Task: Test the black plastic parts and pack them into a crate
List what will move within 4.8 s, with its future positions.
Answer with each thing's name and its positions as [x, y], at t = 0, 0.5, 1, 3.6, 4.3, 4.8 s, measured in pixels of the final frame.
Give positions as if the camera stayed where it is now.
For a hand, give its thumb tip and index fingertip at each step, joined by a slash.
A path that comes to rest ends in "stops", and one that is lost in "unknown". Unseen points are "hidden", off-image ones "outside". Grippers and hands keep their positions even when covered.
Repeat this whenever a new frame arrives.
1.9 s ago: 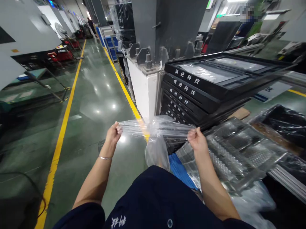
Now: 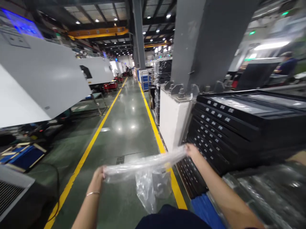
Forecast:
clear plastic bag: hidden hidden [155, 168] [61, 146] [32, 140] outside
black folding crate: [256, 108] [256, 108] [257, 106] [99, 133] [62, 134] [38, 135]

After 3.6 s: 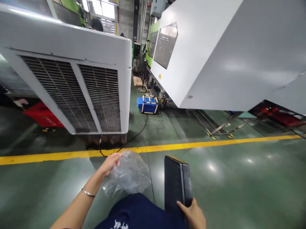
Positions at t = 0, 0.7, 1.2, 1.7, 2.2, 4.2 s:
clear plastic bag: [128, 173] [148, 115] [145, 96] [140, 85] [138, 76] [142, 87]
black folding crate: [177, 188] [164, 126] [160, 106] [154, 95] [153, 89] [150, 99]
left hand: [122, 154]/[123, 157] [150, 104]/[149, 106] [143, 91]/[143, 93] [138, 78]/[136, 82] [137, 71]/[135, 73] [143, 89]/[142, 88]

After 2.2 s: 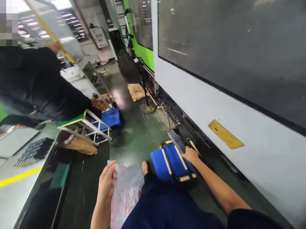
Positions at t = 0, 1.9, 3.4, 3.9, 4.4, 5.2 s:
clear plastic bag: [127, 190] [150, 134] hidden hidden [151, 143] [150, 151]
black folding crate: [181, 143] [180, 151] [187, 166] [183, 173] [182, 153] [181, 152]
left hand: [116, 164]/[116, 161] [153, 140]/[151, 140] unknown
right hand: [181, 154]/[186, 149] [187, 192]/[186, 195] [186, 154]/[186, 153] [196, 161]/[199, 164] [203, 161]/[205, 164] [202, 157]/[208, 159]

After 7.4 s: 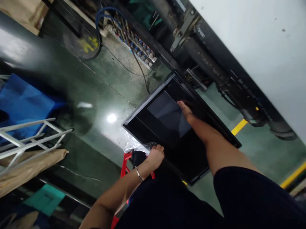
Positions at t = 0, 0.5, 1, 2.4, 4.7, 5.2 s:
clear plastic bag: [134, 145] [129, 167] hidden outside [180, 143] [184, 136]
black folding crate: [178, 128] [192, 143] stops
left hand: [161, 156]/[161, 156] [125, 175]/[128, 171] unknown
right hand: [179, 108]/[175, 107] [141, 157]/[139, 135] [57, 183]/[81, 158] unknown

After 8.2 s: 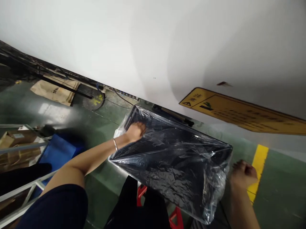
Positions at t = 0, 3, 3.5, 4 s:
clear plastic bag: [171, 164] [165, 140] [152, 145] [154, 132]
black folding crate: [170, 165] [165, 147] [148, 148] [148, 138]
blue plastic sheet: hidden [149, 186] [148, 183] [147, 179]
left hand: [144, 129]/[144, 126] [138, 154]/[136, 149] [135, 168]/[136, 163] [111, 158]/[117, 143]

